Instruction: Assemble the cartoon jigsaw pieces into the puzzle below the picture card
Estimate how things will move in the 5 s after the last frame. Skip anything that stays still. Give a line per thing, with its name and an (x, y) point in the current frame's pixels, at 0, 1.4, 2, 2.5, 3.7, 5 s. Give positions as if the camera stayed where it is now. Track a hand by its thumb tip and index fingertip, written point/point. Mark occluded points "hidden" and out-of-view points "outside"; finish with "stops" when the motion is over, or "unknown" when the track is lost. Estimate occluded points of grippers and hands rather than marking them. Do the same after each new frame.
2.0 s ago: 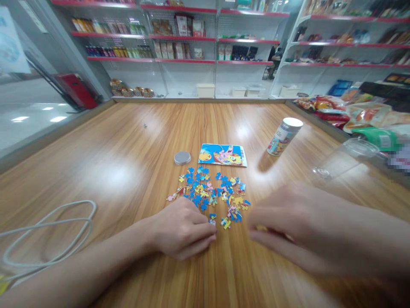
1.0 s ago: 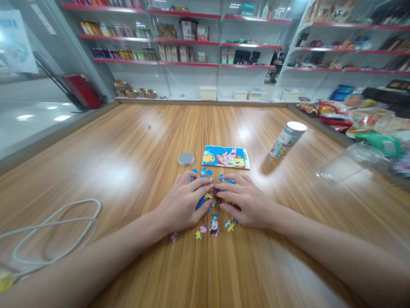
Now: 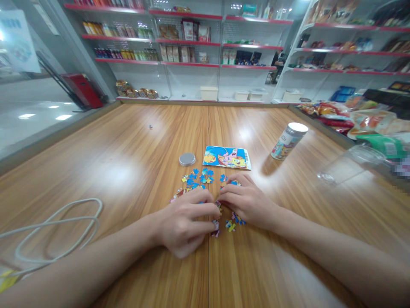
pile of loose jigsaw pieces: (210, 187) (210, 188) (210, 194) (219, 194) (226, 191) (215, 196)
joined jigsaw pieces with pink cartoon character: (216, 228) (218, 224) (219, 216) (219, 216) (219, 216) (219, 220)
left hand: (205, 227)/(216, 233) (213, 226)/(220, 225) (210, 212)/(217, 208) (191, 196)/(201, 205) (200, 210)/(215, 207) (209, 209)/(219, 185)
right hand: (223, 202)/(219, 201) (224, 198)/(223, 193) (225, 204)/(225, 202) (261, 170)/(254, 168) (259, 173)/(250, 171) (218, 229)/(213, 213)

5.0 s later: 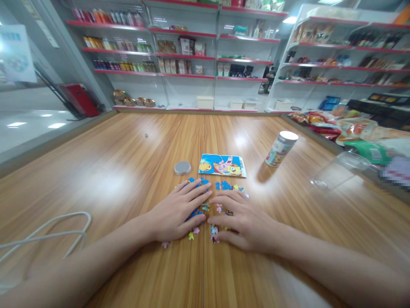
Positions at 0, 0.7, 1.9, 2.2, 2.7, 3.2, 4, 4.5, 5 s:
pile of loose jigsaw pieces: (210, 205) (198, 209) (221, 255) (218, 264) (216, 265) (216, 263) (214, 262) (213, 262) (211, 256)
joined jigsaw pieces with pink cartoon character: (214, 232) (216, 212) (216, 192) stops
left hand: (204, 219)/(215, 194) (202, 213)/(214, 207) (186, 273)/(207, 212) (222, 306)/(224, 223) (215, 227)/(218, 199) (211, 237)/(225, 226) (212, 225)/(218, 219) (207, 216)/(211, 220) (200, 199)/(199, 208)
right hand: (214, 241)/(209, 223) (229, 205)/(220, 190) (262, 272)/(242, 207) (227, 300)/(221, 221) (226, 235)/(214, 207) outside (236, 201)/(231, 200) (226, 239)/(214, 233) (227, 231)/(223, 231)

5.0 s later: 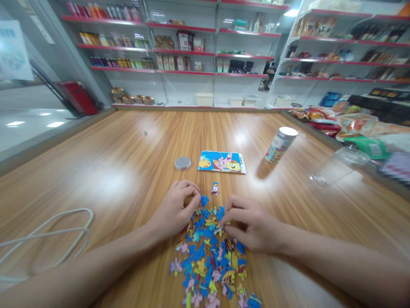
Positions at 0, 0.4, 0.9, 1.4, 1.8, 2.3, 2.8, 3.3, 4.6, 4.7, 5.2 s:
pile of loose jigsaw pieces: (211, 250) (211, 250) (212, 253) (214, 258) (216, 258) (216, 259) (216, 259) (213, 261) (205, 259) stops
left hand: (200, 195)/(198, 204) (193, 193)/(192, 195) (206, 228)/(218, 226) (208, 245)/(227, 227) (206, 248)/(227, 224) (205, 260)/(219, 255) (208, 262)/(213, 252) (208, 253)/(221, 244) (183, 188)/(194, 195) (181, 188)/(191, 196) (180, 193)/(192, 200)
right hand: (226, 226)/(222, 226) (235, 204)/(228, 204) (234, 224)/(222, 225) (227, 261)/(223, 248) (234, 224)/(240, 227) (233, 242)/(228, 234) (228, 253)/(223, 244) (236, 266)/(223, 270) (234, 273)/(221, 276) (230, 272)/(221, 270) (229, 245)/(219, 247)

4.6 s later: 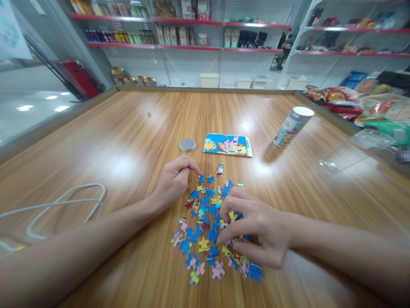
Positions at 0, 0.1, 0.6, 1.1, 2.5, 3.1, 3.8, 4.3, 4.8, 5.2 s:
left hand: (189, 168)/(199, 175) (187, 168)/(197, 176) (186, 173)/(198, 180) (188, 173)/(199, 183) (202, 210)/(219, 220) (201, 205)/(220, 213) (202, 210)/(211, 221) (200, 209)/(206, 221) (204, 206)/(218, 216) (203, 206)/(216, 217)
right hand: (237, 244)/(225, 245) (234, 243)/(224, 241) (233, 221)/(223, 222) (232, 219)/(221, 224) (231, 220)/(218, 225) (236, 213)/(220, 217) (233, 215)/(219, 218) (238, 212)/(223, 219) (237, 205)/(224, 206) (236, 204)/(227, 207)

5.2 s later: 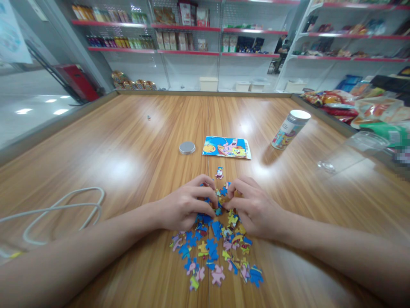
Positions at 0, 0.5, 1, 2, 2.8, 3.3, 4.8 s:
pile of loose jigsaw pieces: (214, 236) (212, 237) (213, 240) (213, 240) (208, 240) (206, 237) (212, 236)
left hand: (203, 209)/(216, 221) (202, 214)/(217, 224) (202, 224)/(217, 231) (206, 220)/(221, 216) (200, 207)/(223, 200) (197, 200)/(221, 189) (203, 185)/(213, 188)
right hand: (236, 206)/(227, 210) (233, 231)/(219, 231) (234, 230)/(224, 236) (231, 231)/(212, 232) (225, 244)/(212, 240) (227, 244)/(212, 238) (233, 227)/(209, 217)

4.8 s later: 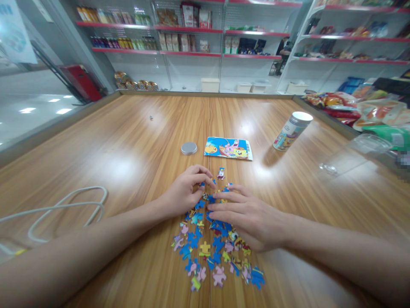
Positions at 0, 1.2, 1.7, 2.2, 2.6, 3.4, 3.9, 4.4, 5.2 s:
pile of loose jigsaw pieces: (213, 237) (216, 237) (217, 238) (217, 238) (218, 242) (217, 242) (217, 247) (218, 246) (216, 241)
left hand: (205, 186)/(214, 189) (221, 213)/(219, 179) (219, 217)/(230, 191) (218, 215)/(229, 196) (222, 229)/(230, 188) (223, 228)/(227, 181) (224, 244)/(227, 181) (224, 239)/(229, 182) (223, 226)/(224, 178)
right hand: (235, 228)/(211, 218) (228, 207)/(227, 178) (229, 205)/(229, 179) (232, 205)/(231, 180) (229, 211)/(227, 182) (226, 236)/(223, 184) (222, 240)/(222, 182) (226, 225)/(220, 184) (225, 219)/(224, 179)

